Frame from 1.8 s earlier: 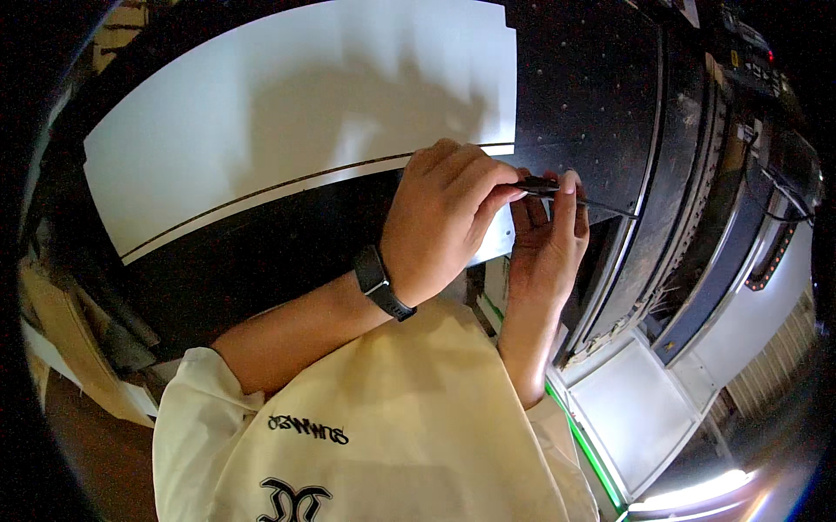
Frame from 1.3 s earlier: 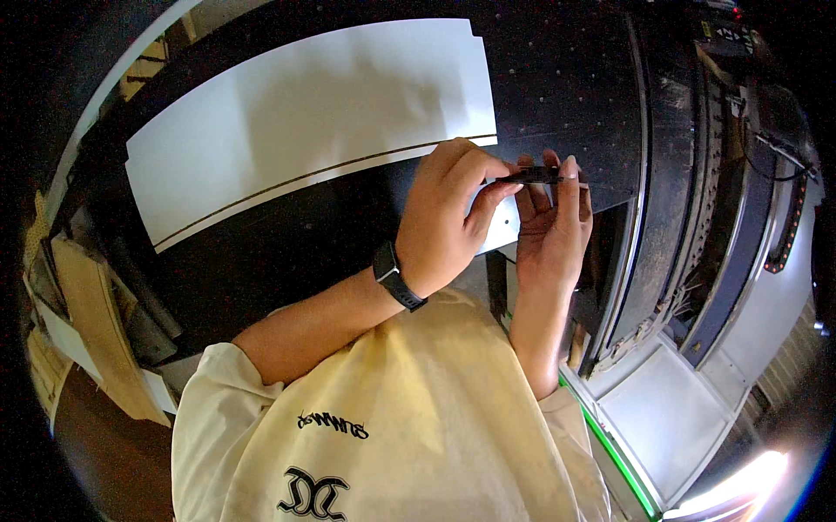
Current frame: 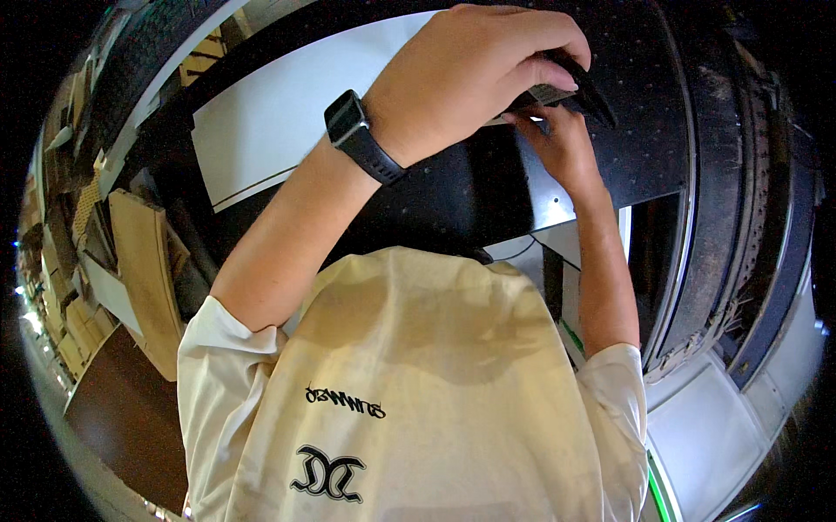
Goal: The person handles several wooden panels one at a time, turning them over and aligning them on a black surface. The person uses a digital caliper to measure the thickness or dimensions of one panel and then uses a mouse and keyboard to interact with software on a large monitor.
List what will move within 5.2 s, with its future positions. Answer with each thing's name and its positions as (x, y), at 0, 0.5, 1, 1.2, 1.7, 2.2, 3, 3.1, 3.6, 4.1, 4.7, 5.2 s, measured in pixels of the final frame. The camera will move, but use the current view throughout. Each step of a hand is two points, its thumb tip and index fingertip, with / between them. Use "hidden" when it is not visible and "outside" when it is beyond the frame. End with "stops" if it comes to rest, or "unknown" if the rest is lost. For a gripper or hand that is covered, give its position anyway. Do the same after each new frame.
black digital caliper: (549, 94) (546, 107) (534, 107) (551, 110) (534, 104) (537, 104) (538, 101) (537, 99) (489, 81) (525, 129) (507, 90) (387, 114)
left hand: (568, 76)/(573, 57) (570, 95)/(574, 70) (558, 87)/(569, 44) (570, 94)/(581, 48) (570, 163)/(592, 72) (568, 174)/(583, 60) (559, 156)/(586, 62) (561, 166)/(586, 45) (319, 76)/(483, 96) (386, 114)/(506, 137) (478, 196)/(492, 79) (437, 176)/(343, 33)
right hand: (513, 119)/(514, 104) (512, 118)/(515, 101) (512, 121)/(518, 112) (513, 122)/(519, 109) (518, 135)/(514, 116) (510, 128)/(507, 115) (510, 127)/(508, 113) (510, 126)/(507, 113) (560, 128)/(553, 92) (608, 179)/(614, 142) (532, 144)/(539, 112) (426, 132)/(427, 106)

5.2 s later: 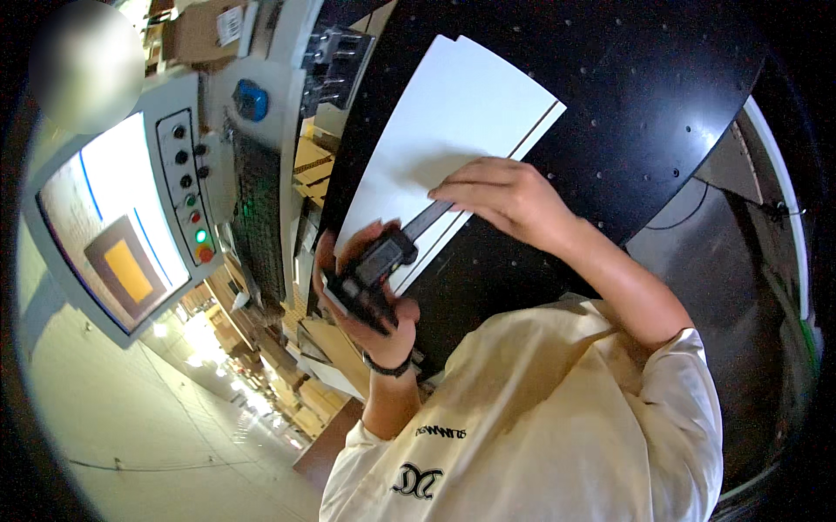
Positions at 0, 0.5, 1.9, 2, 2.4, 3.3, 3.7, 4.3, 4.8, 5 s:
black digital caliper: (392, 248) (412, 267) (443, 264) (442, 266) (444, 266) (424, 283) (431, 260) (430, 258) (437, 271) (441, 260)
left hand: (411, 300)/(322, 235) (419, 317)/(358, 285) (459, 323)/(365, 283) (459, 324)/(364, 285) (413, 337)/(381, 277) (403, 323)/(367, 261) (426, 336)/(359, 259) (462, 343)/(359, 252) (405, 266)/(354, 240) (449, 306)/(370, 228)
right hand: (459, 211)/(439, 195) (466, 223)/(448, 199) (479, 213)/(466, 191) (479, 213)/(465, 191) (480, 211)/(468, 187) (471, 292)/(458, 264) (488, 200)/(448, 214) (484, 205)/(449, 208) (491, 199)/(461, 211) (492, 195)/(466, 209)

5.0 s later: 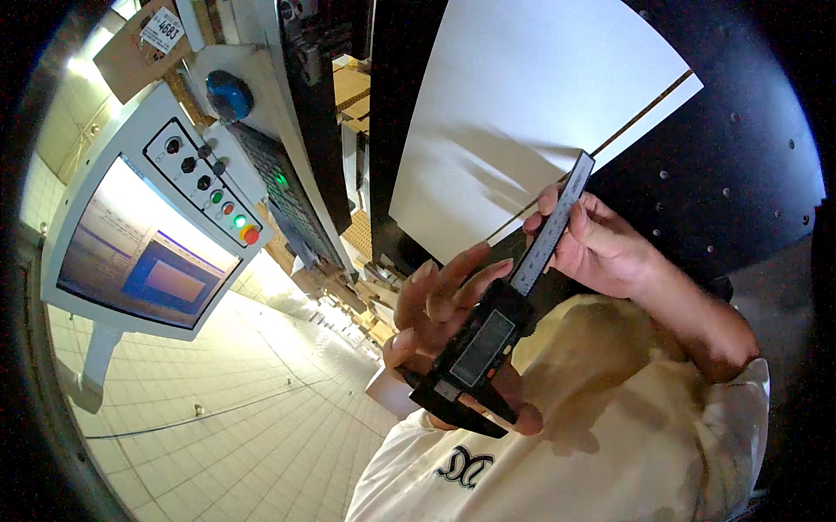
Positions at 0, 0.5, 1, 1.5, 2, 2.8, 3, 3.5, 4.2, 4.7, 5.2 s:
black digital caliper: (503, 308) (510, 305) (520, 301) (512, 302) (485, 387) (443, 356) (412, 319) (323, 296) (290, 291) stops
blue and black computer mouse: (229, 95) (229, 95) (229, 95) (229, 95) (229, 95) (229, 95) (229, 95) (242, 40) (249, 37) (253, 45) (253, 44)
left hand: (507, 372)/(408, 264) (445, 374)/(420, 256) (430, 326)/(424, 243) (552, 427)/(388, 322) (415, 445)/(394, 361) (429, 365)/(417, 332) (405, 339)/(404, 319) (320, 307)/(330, 304) (299, 300)/(300, 301) (501, 270)/(484, 260) (523, 249)/(508, 239)
right hand: (582, 204)/(543, 213) (584, 204)/(538, 207) (586, 203)/(541, 205) (586, 211)/(547, 210) (623, 369)/(605, 328) (452, 372)/(442, 364) (403, 345)/(382, 333) (243, 51)/(202, 41) (259, 45)/(225, 53) (257, 59)/(230, 57) (252, 60)/(227, 60)

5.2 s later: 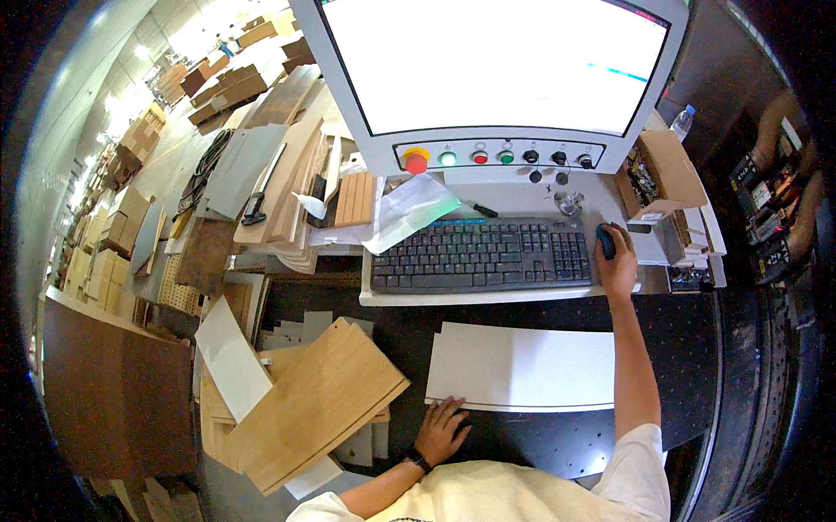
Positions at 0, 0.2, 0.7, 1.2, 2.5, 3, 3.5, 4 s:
left hand: (468, 426)/(465, 414) (468, 426)/(465, 413) (466, 426)/(464, 415) (465, 427)/(462, 416) (579, 288)/(572, 255) (538, 401)/(544, 380) (473, 403)/(465, 379) (474, 433)/(468, 400)
right hand: (603, 242)/(608, 227) (603, 242)/(609, 227) (604, 245)/(610, 227) (604, 243)/(611, 229) (602, 244)/(611, 231) (603, 244)/(610, 229) (602, 245)/(610, 226) (569, 395)/(582, 369)

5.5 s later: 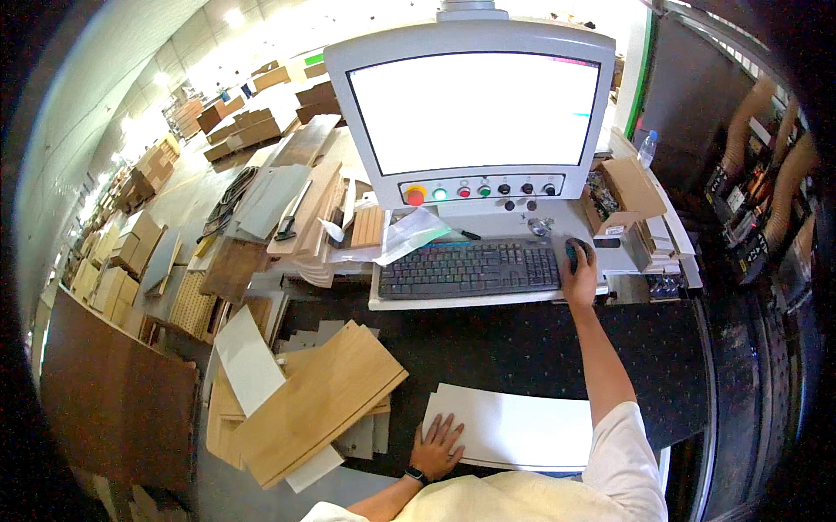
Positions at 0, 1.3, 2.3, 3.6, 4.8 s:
white grooved panel with notched corners: (536, 431) (523, 428) (562, 453) (610, 414) (658, 331)
left hand: (463, 447)/(463, 425) (466, 446)/(467, 424) (497, 446)/(505, 426) (537, 384)/(526, 385) (600, 366)/(607, 344)
right hand: (569, 262)/(577, 243) (498, 198)/(494, 205) (517, 481)/(528, 451) (635, 428)/(628, 432) (655, 356)/(674, 362)

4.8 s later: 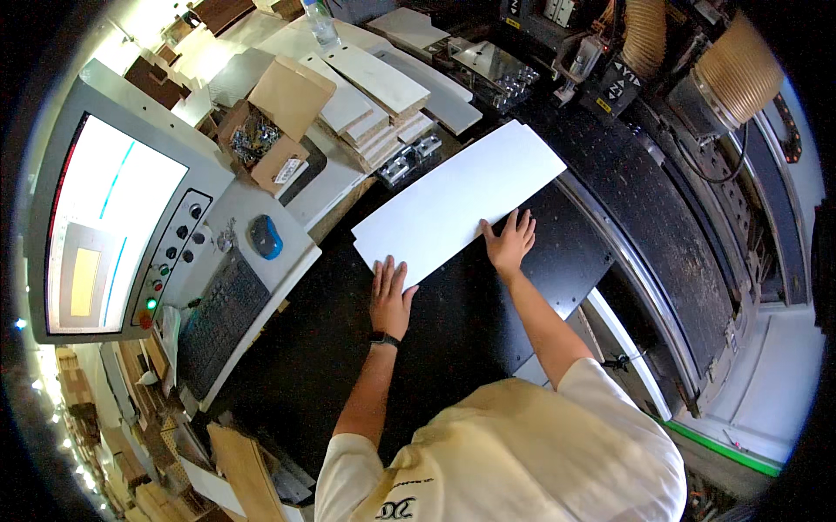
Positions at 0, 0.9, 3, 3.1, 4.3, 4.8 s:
white grooved panel with notched corners: (460, 202) (493, 139) (491, 174) (493, 173) (567, 152) (567, 152)
left hand: (415, 287)/(404, 263) (454, 241)/(446, 218) unknown
right hand: (484, 222)/(519, 209) (513, 179)/(533, 168) (482, 204)/(500, 183) (482, 204)/(501, 183) (410, 363)/(400, 347) (409, 361)/(398, 345)

